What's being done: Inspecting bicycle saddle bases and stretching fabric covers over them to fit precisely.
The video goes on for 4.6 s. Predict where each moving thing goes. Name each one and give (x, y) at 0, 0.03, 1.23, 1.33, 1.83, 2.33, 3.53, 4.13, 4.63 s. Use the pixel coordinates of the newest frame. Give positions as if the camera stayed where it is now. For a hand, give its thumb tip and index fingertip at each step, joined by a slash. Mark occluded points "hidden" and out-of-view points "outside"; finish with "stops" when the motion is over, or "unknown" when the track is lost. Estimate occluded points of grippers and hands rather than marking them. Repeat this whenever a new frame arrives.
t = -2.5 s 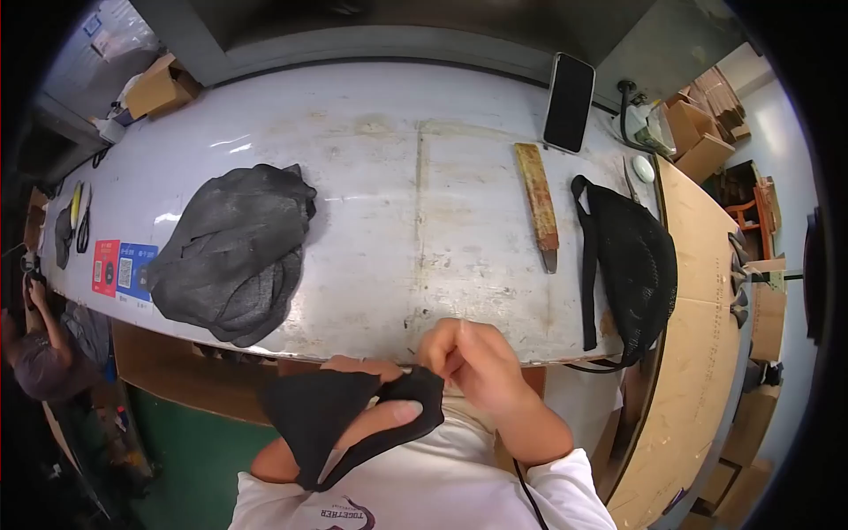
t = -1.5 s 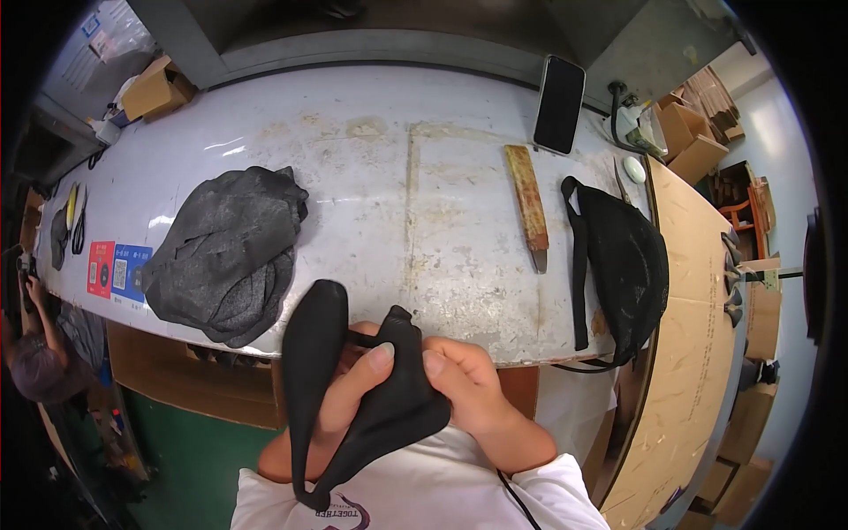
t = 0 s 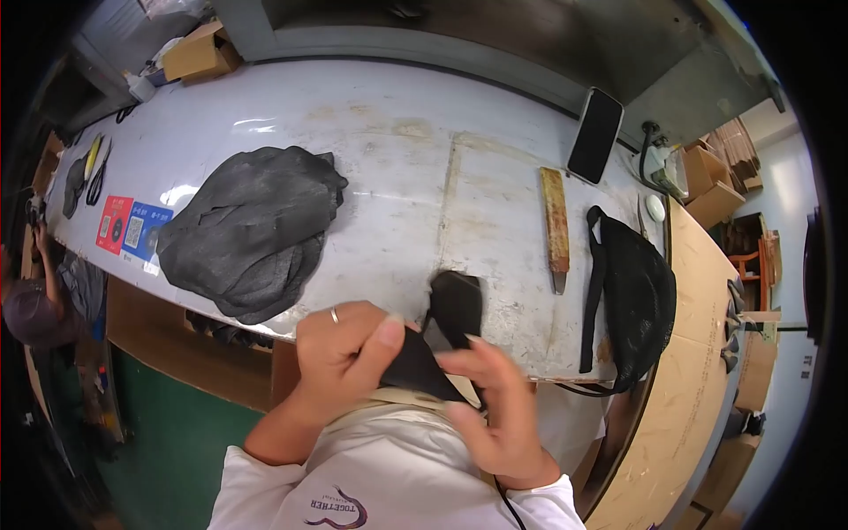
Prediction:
black fabric-covered saddle: (431, 344) (447, 351) (485, 364) (481, 363) (461, 383) (461, 386) (490, 352) (536, 374) (513, 299)
left hand: (404, 326)/(399, 338) (417, 335)/(411, 343) (447, 361)/(443, 361) (445, 358)/(440, 362) (432, 360)/(425, 378) (444, 347)/(425, 376) (501, 404)/(496, 350) (445, 332)/(458, 347) (421, 312)/(442, 374)
right hand: (451, 405)/(468, 344) (448, 401)/(469, 338) (464, 385)/(468, 356) (461, 389)/(469, 351) (469, 382)/(491, 320) (467, 396)/(492, 309) (526, 323)/(528, 279) (637, 341)/(604, 318) (544, 407)/(535, 321)

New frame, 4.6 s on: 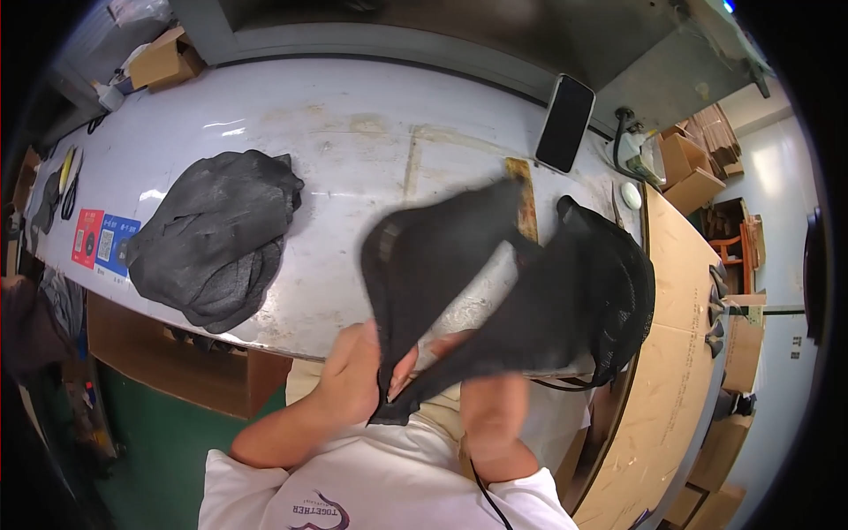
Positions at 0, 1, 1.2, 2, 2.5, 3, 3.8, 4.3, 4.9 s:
black split saddle base: hidden hidden hidden (646, 512) (646, 512) (651, 512) (687, 453) (517, 357) (271, 287)
left hand: (375, 316)/(403, 377) (387, 368)/(404, 381) (281, 405)/(322, 414) (488, 489)/(527, 459) (406, 255)/(391, 273) (403, 247)/(390, 267) (402, 264)/(394, 283) (454, 363)/(481, 332) (303, 366)/(314, 334)
right hand: (508, 410)/(494, 321) (391, 514)/(390, 491) (500, 439)/(481, 429) (642, 485)/(636, 482) (643, 522)/(634, 517) (655, 508)/(649, 508) (648, 477)/(661, 470) (562, 383)/(562, 380) (516, 364)/(509, 355)

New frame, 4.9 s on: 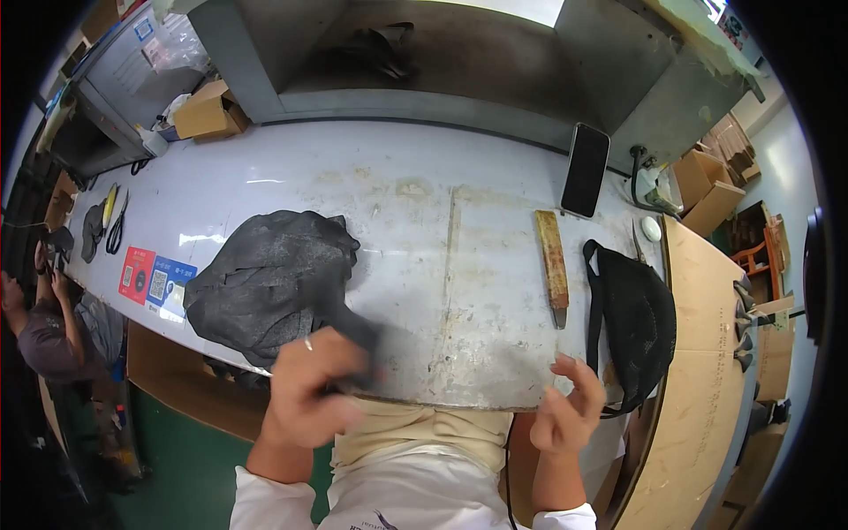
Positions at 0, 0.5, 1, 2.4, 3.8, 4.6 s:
black split saddle base: (347, 338) (411, 358) (424, 366) (407, 369) stops
black fabric saddle cover: hidden hidden hidden (262, 280) (324, 445) (475, 465)
left hand: (373, 400)/(379, 376) (447, 409)/(447, 386) (421, 407)/(422, 382) (308, 274)/(302, 275) (313, 461)/(313, 462) (464, 500)/(480, 469)
right hand: (548, 396)/(541, 388) (514, 402)/(528, 363) (485, 404)/(494, 368) (330, 273)/(347, 273) (372, 477)/(369, 441) (504, 492)/(508, 478)

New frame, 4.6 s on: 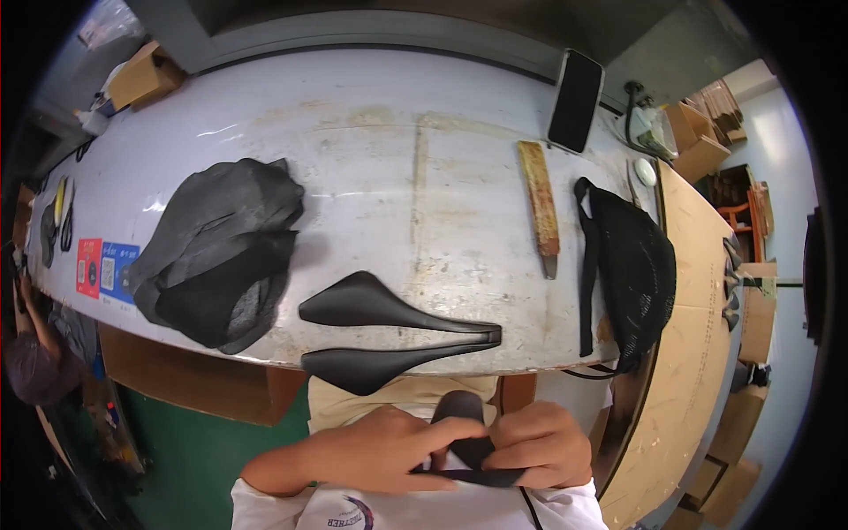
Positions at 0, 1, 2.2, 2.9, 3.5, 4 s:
black split saddle base: (387, 334) (402, 350) (396, 336) (394, 360) (472, 415) (527, 418)
black fabric saddle cover: (466, 444) (411, 354) (398, 336) (401, 365) (420, 443) (433, 408)
left hand: (456, 483)/(472, 446) (365, 398)/(336, 320) (351, 375)/(322, 291) (331, 380)/(312, 320) outside (358, 399)/(357, 395)
right hand: (501, 477)/(505, 460) (511, 351)/(520, 361) (492, 338)/(512, 348) (547, 345)/(527, 345) (529, 416)/(529, 357) (600, 396)/(597, 387)

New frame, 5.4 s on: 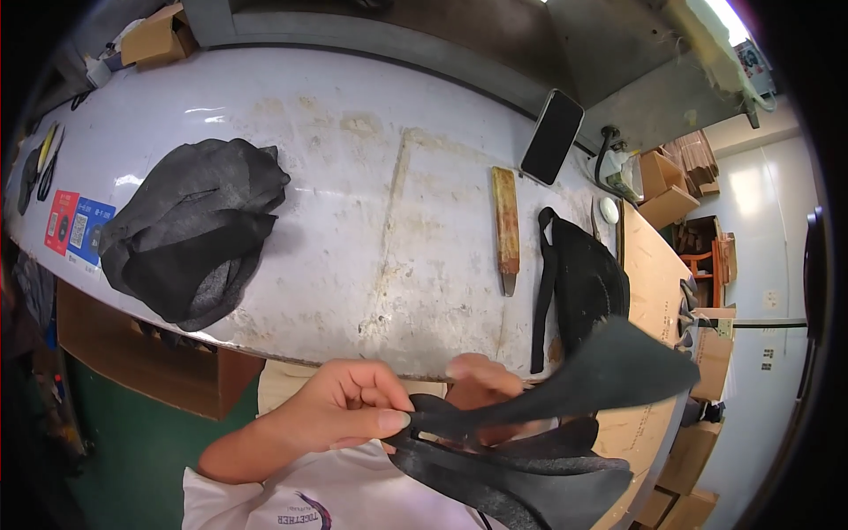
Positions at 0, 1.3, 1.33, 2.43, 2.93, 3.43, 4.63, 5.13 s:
black split saddle base: (543, 424) (517, 404) (517, 405) (509, 388) (507, 362) (444, 383) (430, 416) (428, 436)
black fabric saddle cover: (517, 470) (513, 452) (513, 453) (495, 443) (505, 417) (461, 444) (437, 458) (420, 483)
left hand: (394, 420)/(404, 411) (403, 424)/(395, 419) (403, 423)/(394, 420) (374, 430)/(406, 399) (395, 450)/(427, 402) (401, 368)/(377, 286) (392, 411)/(409, 337) (380, 438)/(404, 361)
right hand: (509, 407)/(485, 397) (425, 427)/(442, 415) (423, 429)/(438, 415) (418, 413)/(437, 385) (472, 395)/(449, 387) (410, 409)/(405, 387) (445, 412)/(458, 400) (450, 422)/(476, 411)

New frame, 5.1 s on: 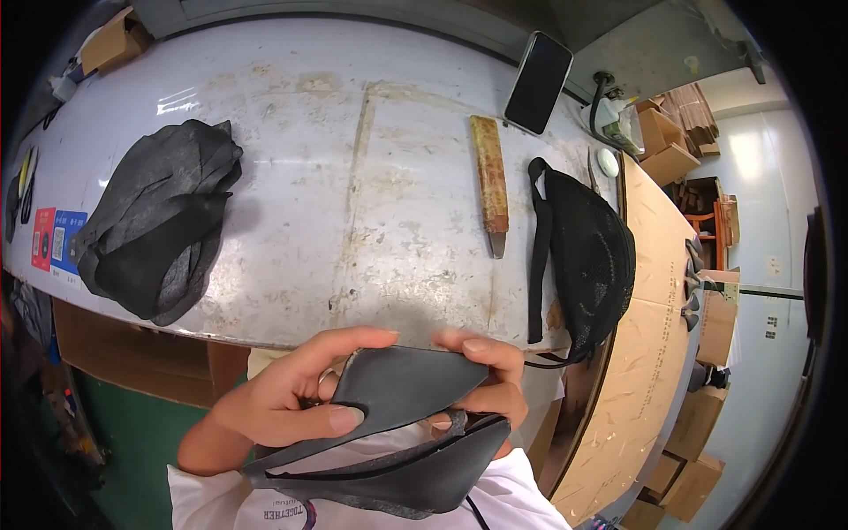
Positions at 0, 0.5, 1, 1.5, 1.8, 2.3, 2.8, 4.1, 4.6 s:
black split saddle base: (404, 427) (398, 437) (404, 455) (437, 419) (385, 336) (407, 374) (404, 396) (376, 457) (402, 448)
black fabric saddle cover: (398, 480) (391, 464) (398, 474) (444, 399) (413, 346) (406, 399) (411, 396) (412, 444) (423, 437)
left hand: (350, 431)/(376, 340) (389, 435)/(422, 365) (408, 444)/(416, 407) (400, 421)/(423, 355) (368, 377)/(316, 264) (399, 409)/(314, 286) (201, 452)/(269, 422) (399, 439)/(442, 386) (407, 436)/(442, 393)
right hand: (429, 410)/(458, 397) (404, 428)/(415, 420) (423, 469)/(445, 441) (420, 436)/(508, 324) (496, 359)/(471, 353) (407, 414)/(410, 404) (520, 331)/(475, 333) (427, 395)/(432, 390) (430, 402)/(431, 394)

